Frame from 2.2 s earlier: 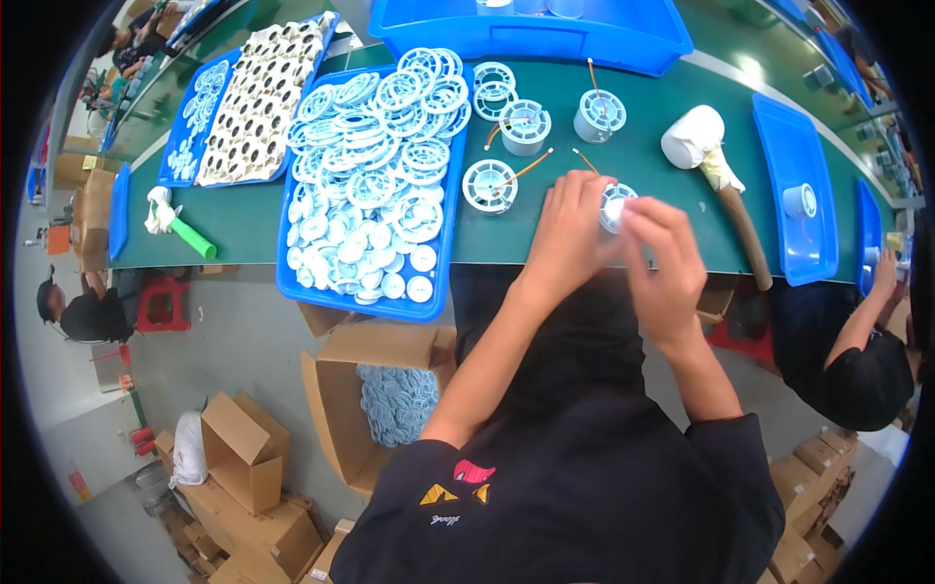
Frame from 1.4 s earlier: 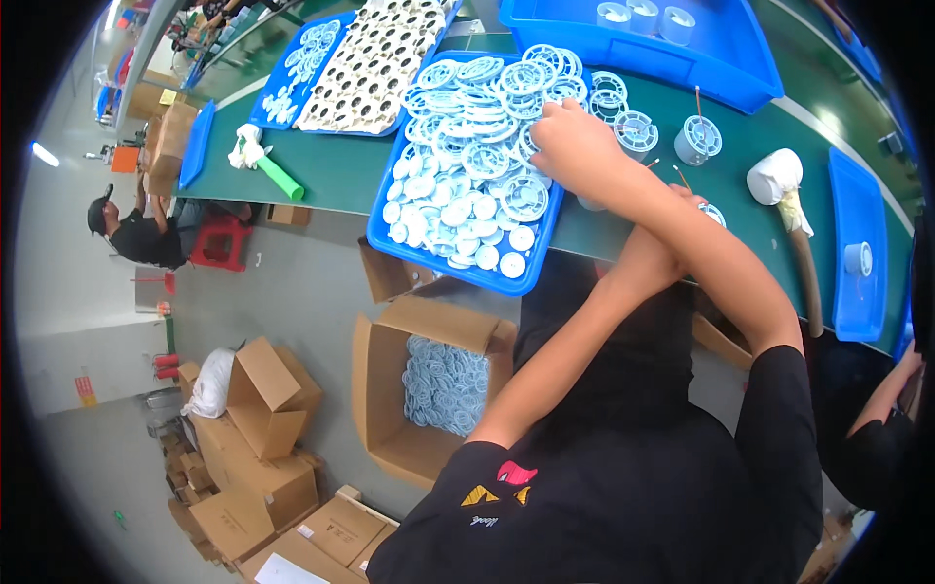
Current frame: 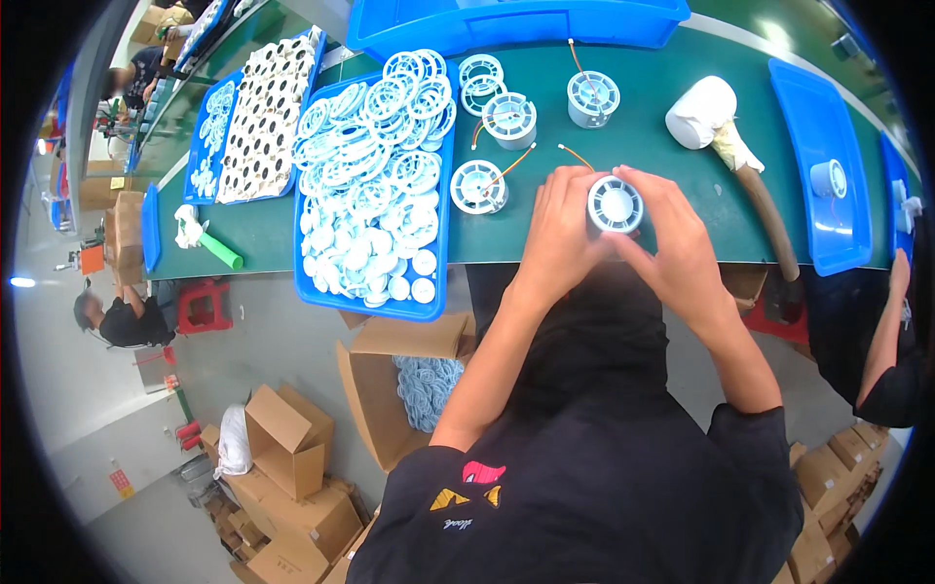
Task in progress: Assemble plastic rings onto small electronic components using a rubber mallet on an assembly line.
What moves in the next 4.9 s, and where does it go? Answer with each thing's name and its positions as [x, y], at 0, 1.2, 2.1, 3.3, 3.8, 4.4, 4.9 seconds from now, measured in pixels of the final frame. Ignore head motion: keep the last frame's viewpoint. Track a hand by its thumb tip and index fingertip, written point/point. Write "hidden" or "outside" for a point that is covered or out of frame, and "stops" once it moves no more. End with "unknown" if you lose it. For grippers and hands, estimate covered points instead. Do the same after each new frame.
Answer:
rubber mallet with white-wrapped head: [728, 149] [728, 149] [739, 199] [737, 173] [729, 147] [696, 131] [713, 142]
light blue cylindrical component with wire: [614, 209] [620, 206] [630, 184] [622, 170] [624, 167] [626, 175] [631, 181]
light blue plastic ring: [615, 204] [619, 201] [631, 181] [622, 166] [624, 163] [626, 173] [632, 178]
small white round cap: [617, 206] [617, 204] [633, 183] [627, 163] [629, 157] [632, 165] [706, 168]
left hand: [620, 231]/[608, 179] [637, 227]/[593, 173] [642, 217]/[621, 147] [631, 191]/[600, 133] [634, 193]/[599, 133] [616, 191]/[598, 132] [611, 184]/[615, 156]
right hand: [615, 236]/[626, 170] [615, 231]/[622, 181] [730, 212]/[727, 212] [734, 181]/[730, 179] [725, 167]/[723, 160] [698, 148]/[703, 131] [628, 209]/[615, 150]

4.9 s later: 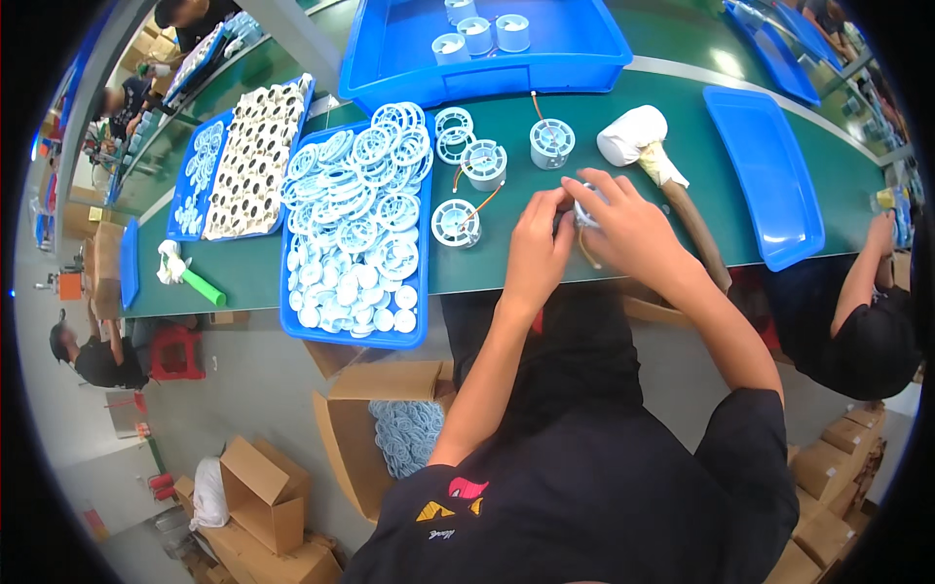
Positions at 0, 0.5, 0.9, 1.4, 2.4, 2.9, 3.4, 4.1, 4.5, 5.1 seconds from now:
light blue cylindrical component with wire: [587, 212] [759, 182] [765, 191] stops
light blue cylindrical component with wire: [551, 143] [546, 130] [578, 189] [572, 204] [566, 213] [577, 210] [573, 211] stops
light blue plastic ring: [587, 209] [762, 180] [771, 189] stops
light blue plastic ring: [456, 145] [456, 145] [456, 145] [456, 145] [456, 145] [456, 145] [456, 145] [456, 145] [463, 133] [612, 224]
small white round cap: [655, 194] [722, 190] [771, 189] stops
small white round cap: hidden hidden hidden hidden hidden [372, 288] [539, 209] [567, 210] [567, 210] [571, 217]
left hand: [569, 217]/[571, 192] [583, 145]/[517, 112] [581, 218]/[559, 152] [579, 251]/[576, 197] [581, 233]/[561, 183] [589, 233]/[569, 183] [589, 235]/[567, 187] [585, 233]/[558, 187] [585, 232]/[556, 188] [563, 219]/[562, 195]
right hand: [586, 238]/[571, 185] [739, 176]/[771, 169] [626, 233]/[633, 223] [566, 228]/[573, 183] [552, 197]/[550, 175] [392, 292]/[376, 276] [548, 204]/[547, 196] [494, 128]/[499, 118] [472, 132]/[491, 122] [623, 219]/[622, 199]

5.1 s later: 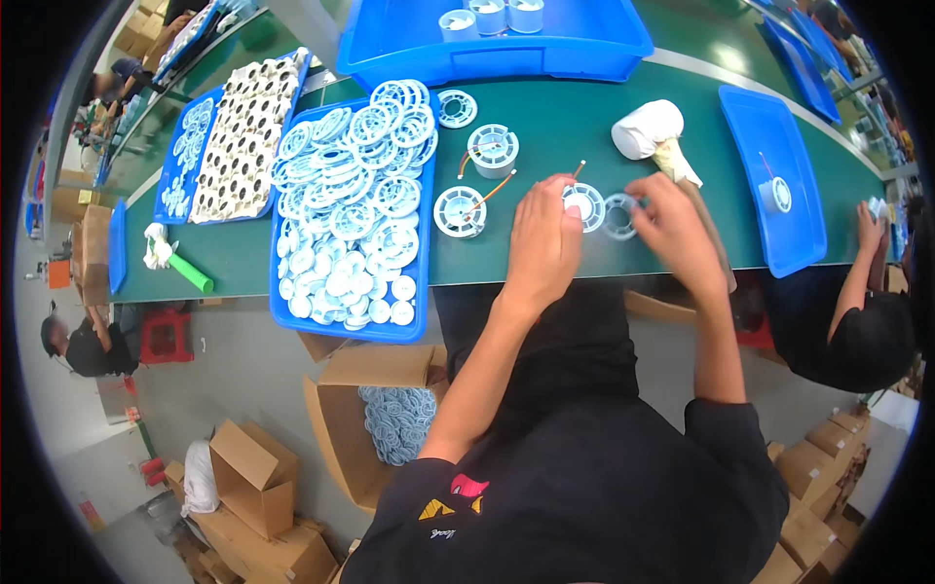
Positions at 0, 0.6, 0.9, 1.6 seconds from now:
light blue plastic ring: [621, 216] [605, 242] [609, 236] [625, 233]
left hand: [572, 209]/[571, 184] [588, 220]/[566, 179] [581, 213]/[565, 183] [594, 214]/[566, 184]
right hand: [632, 211]/[632, 191] [626, 244]/[634, 209] [615, 258]/[618, 244] [617, 256]/[632, 219]

